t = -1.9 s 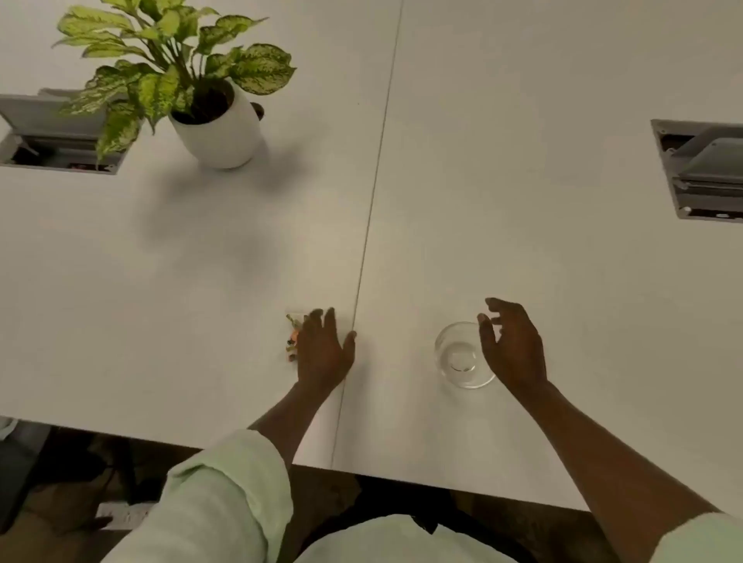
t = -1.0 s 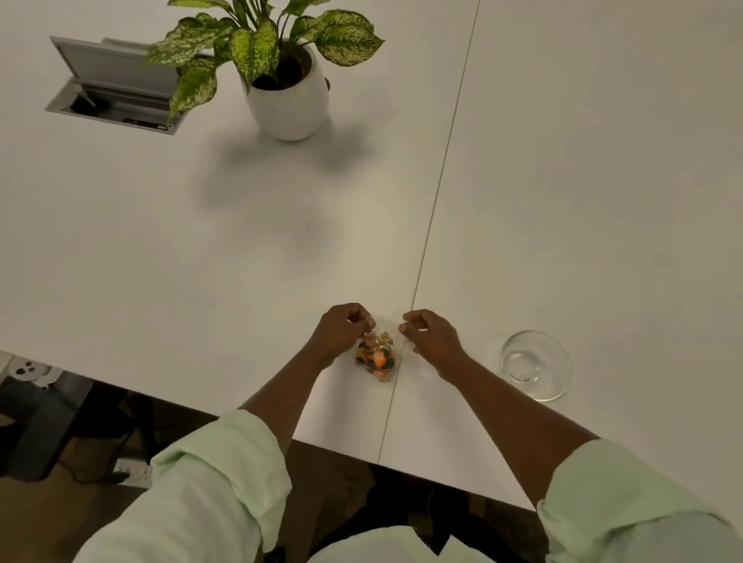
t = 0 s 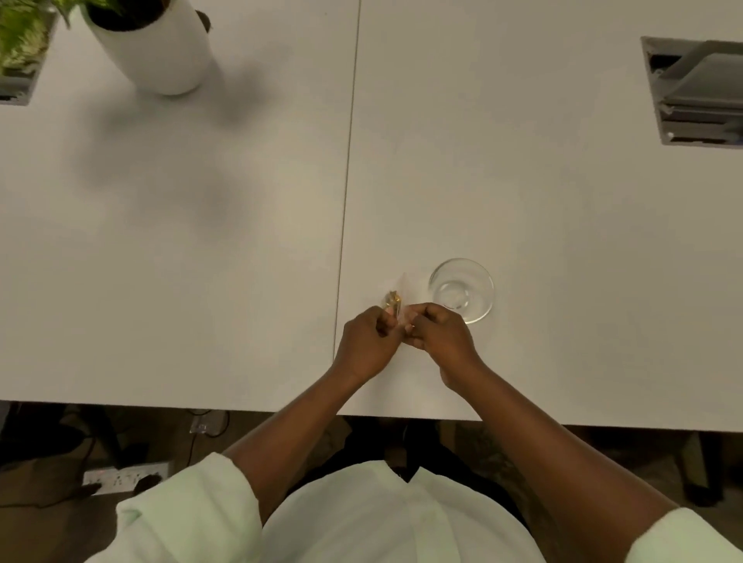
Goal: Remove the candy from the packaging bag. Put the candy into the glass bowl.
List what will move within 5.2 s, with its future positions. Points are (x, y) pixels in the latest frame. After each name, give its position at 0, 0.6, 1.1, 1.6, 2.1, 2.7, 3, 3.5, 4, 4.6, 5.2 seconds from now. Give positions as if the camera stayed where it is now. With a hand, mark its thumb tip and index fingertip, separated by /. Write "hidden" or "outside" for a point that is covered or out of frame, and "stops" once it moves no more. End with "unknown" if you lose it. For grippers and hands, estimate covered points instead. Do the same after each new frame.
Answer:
clear plastic packaging bag: (397, 302) (405, 303) (402, 299) (404, 298) (407, 299) (407, 300) (405, 306) (410, 311) (416, 313) (411, 316) (417, 305)
bunch of orange wrapped candies: (392, 303) (402, 302) (397, 297) (399, 295) (402, 297) (402, 297) (401, 302) (406, 307) (413, 311) (411, 317) (415, 305)
left hand: (404, 324)/(394, 327) (406, 318)/(398, 331) (406, 316)/(403, 325) (404, 315)/(403, 324) (403, 320)/(401, 327) (405, 321)/(402, 325) (402, 319)/(393, 326) (400, 312)/(392, 322) (395, 307)/(391, 314) (413, 289)/(398, 309) (387, 302)/(393, 302)
right hand: (412, 321)/(403, 316) (411, 318)/(412, 324) (418, 323)/(414, 324) (418, 316)/(416, 321) (421, 318)/(419, 323) (416, 320)/(416, 323) (418, 324)/(426, 328) (430, 317)/(432, 318) (437, 308)/(446, 311) (413, 324)/(409, 321) (454, 304)/(439, 307)

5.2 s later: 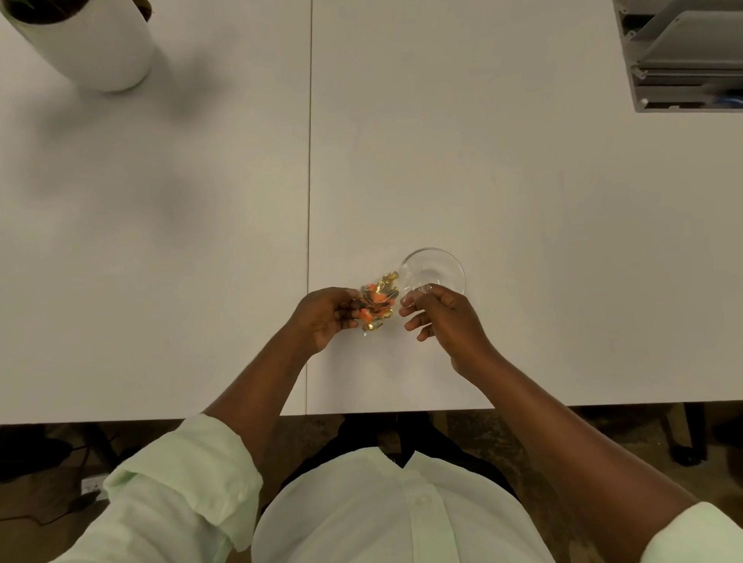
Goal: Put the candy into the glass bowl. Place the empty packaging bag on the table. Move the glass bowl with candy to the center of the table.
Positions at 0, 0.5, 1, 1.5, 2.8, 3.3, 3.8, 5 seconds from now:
clear plastic packaging bag: (382, 302) (395, 302) (399, 297) (406, 295) (371, 298) (278, 320) (281, 303) hidden
bunch of orange wrapped candies: (378, 302) (393, 301) (400, 296) (426, 291) (425, 282) (425, 282) (425, 282) (491, 73)
small clear glass bowl: (432, 276) (432, 276) (432, 276) (432, 276) (432, 276) (432, 276) (432, 276) (485, 78)
left hand: (355, 299)/(360, 299) (364, 295)/(366, 294) (364, 288)/(366, 286) (366, 286)/(371, 281) (337, 290)/(338, 293) (257, 332)/(259, 332) (295, 310)/(258, 296) (465, 85)/(456, 80)
right hand: (420, 298)/(404, 303) (433, 301)/(420, 306) (435, 301)/(424, 306) (441, 298)/(430, 306) (415, 301)/(413, 288) (358, 298)/(360, 291) (435, 275)/(440, 269) (506, 94)/(511, 88)

